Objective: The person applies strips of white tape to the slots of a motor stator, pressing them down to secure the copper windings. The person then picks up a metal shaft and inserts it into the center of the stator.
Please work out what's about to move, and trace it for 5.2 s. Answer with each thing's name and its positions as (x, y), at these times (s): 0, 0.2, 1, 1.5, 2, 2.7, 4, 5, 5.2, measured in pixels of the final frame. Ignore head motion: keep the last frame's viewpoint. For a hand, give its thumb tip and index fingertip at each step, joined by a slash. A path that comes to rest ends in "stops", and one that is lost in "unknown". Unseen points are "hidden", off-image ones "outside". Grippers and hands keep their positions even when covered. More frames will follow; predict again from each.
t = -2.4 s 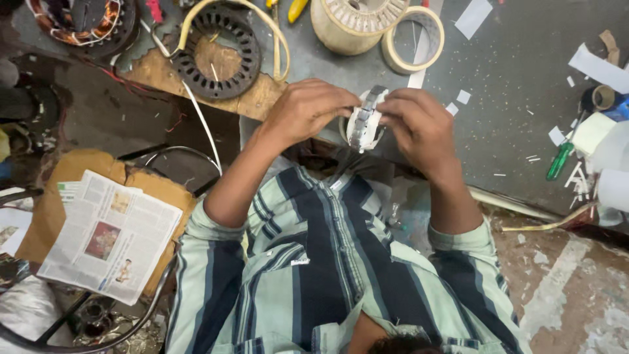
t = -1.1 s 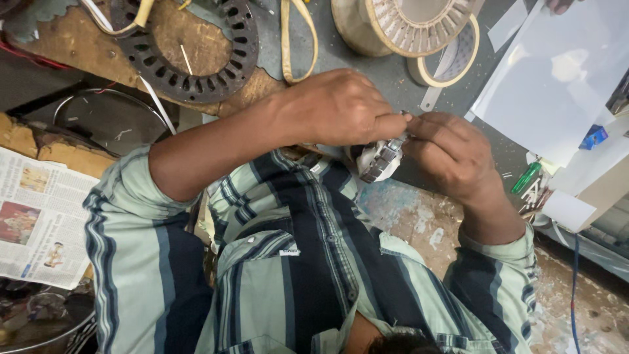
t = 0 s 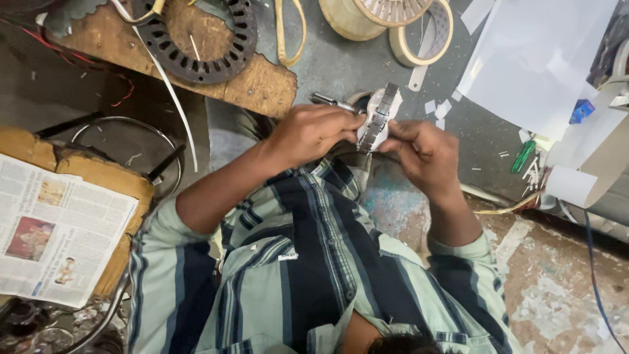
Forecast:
white-insulated stator with shaft: (377, 118) (382, 121) (381, 119) (390, 100) stops
cream plastic spool: (374, 14) (374, 14) (374, 14) (374, 14) (374, 14) (374, 14) (374, 14) (374, 14) outside
white insulation paper strip: hidden hidden hidden hidden hidden hidden (628, 121) (447, 101) (415, 97)
left hand: (354, 137)/(360, 120) (367, 125)/(358, 122) (360, 129)/(366, 117) (329, 124)/(334, 110) (334, 144)/(342, 138) (361, 183)/(375, 181) (379, 200)/(392, 197) (370, 186)/(391, 182) (377, 37)/(408, 4)
right hand: (384, 138)/(396, 131) (387, 138)/(402, 134) (380, 135)/(391, 131) (433, 134)/(456, 117) (411, 130)/(411, 110) (399, 132)/(403, 122) outside (543, 105)/(553, 95) (437, 114)/(444, 107)

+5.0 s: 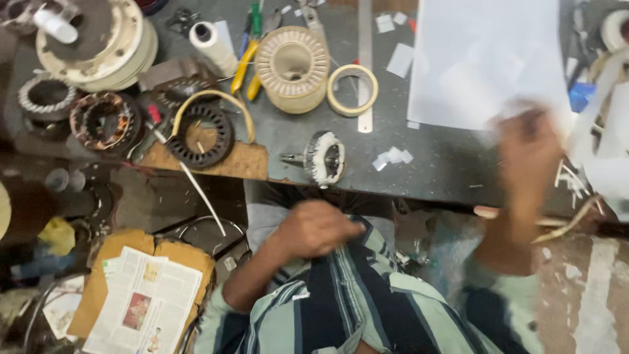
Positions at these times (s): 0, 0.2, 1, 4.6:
cream plastic spool: (293, 69) (296, 66) outside outside
white insulation paper strip: (415, 147) (385, 153) (387, 162) (387, 162)
left hand: (344, 236)/(358, 228) (301, 128)/(308, 104) (296, 19)/(300, 8) (315, 138)/(313, 134)
right hand: (507, 119)/(515, 107) (411, 158)/(417, 150) (402, 163)/(407, 162) outside

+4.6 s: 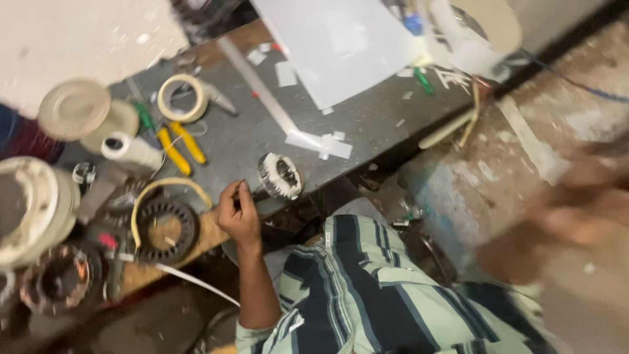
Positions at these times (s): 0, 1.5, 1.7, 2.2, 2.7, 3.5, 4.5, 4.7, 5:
copper wire coil: hidden (276, 270) (273, 266) (273, 263) (274, 267) (281, 283) (267, 256) (266, 250) (262, 255)
left hand: (242, 183)/(239, 181) (276, 281)/(272, 276) (275, 278)/(266, 276) (273, 278)/(269, 280) (274, 283)/(268, 287) (290, 298)/(283, 296) (277, 272)/(270, 270) (282, 286)/(279, 287) (254, 335)/(278, 330)
right hand: (588, 119)/(588, 96) (284, 281)/(277, 286) (284, 277)/(270, 273) (282, 276)/(271, 271) (286, 280)/(275, 275) (293, 290)/(287, 291) (279, 268)/(270, 261) stops

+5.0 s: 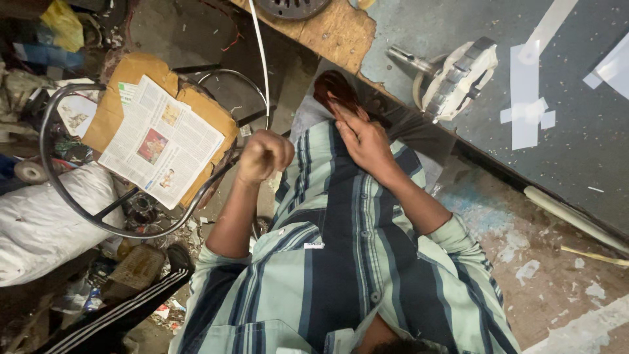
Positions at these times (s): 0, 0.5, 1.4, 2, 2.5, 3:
copper wire coil: (336, 93) (308, 120) (303, 157) (320, 141) (331, 132) (403, 241)
left hand: (256, 147)/(276, 166) (285, 146)/(290, 139) (276, 193)/(284, 195) (258, 190)/(260, 109) (313, 184)/(304, 157) (344, 280)/(366, 285)
right hand: (337, 122)/(334, 102) (319, 159)/(305, 143) (331, 162)/(334, 93) (357, 149)/(355, 137) (369, 147)/(366, 136) (423, 292)/(430, 291)

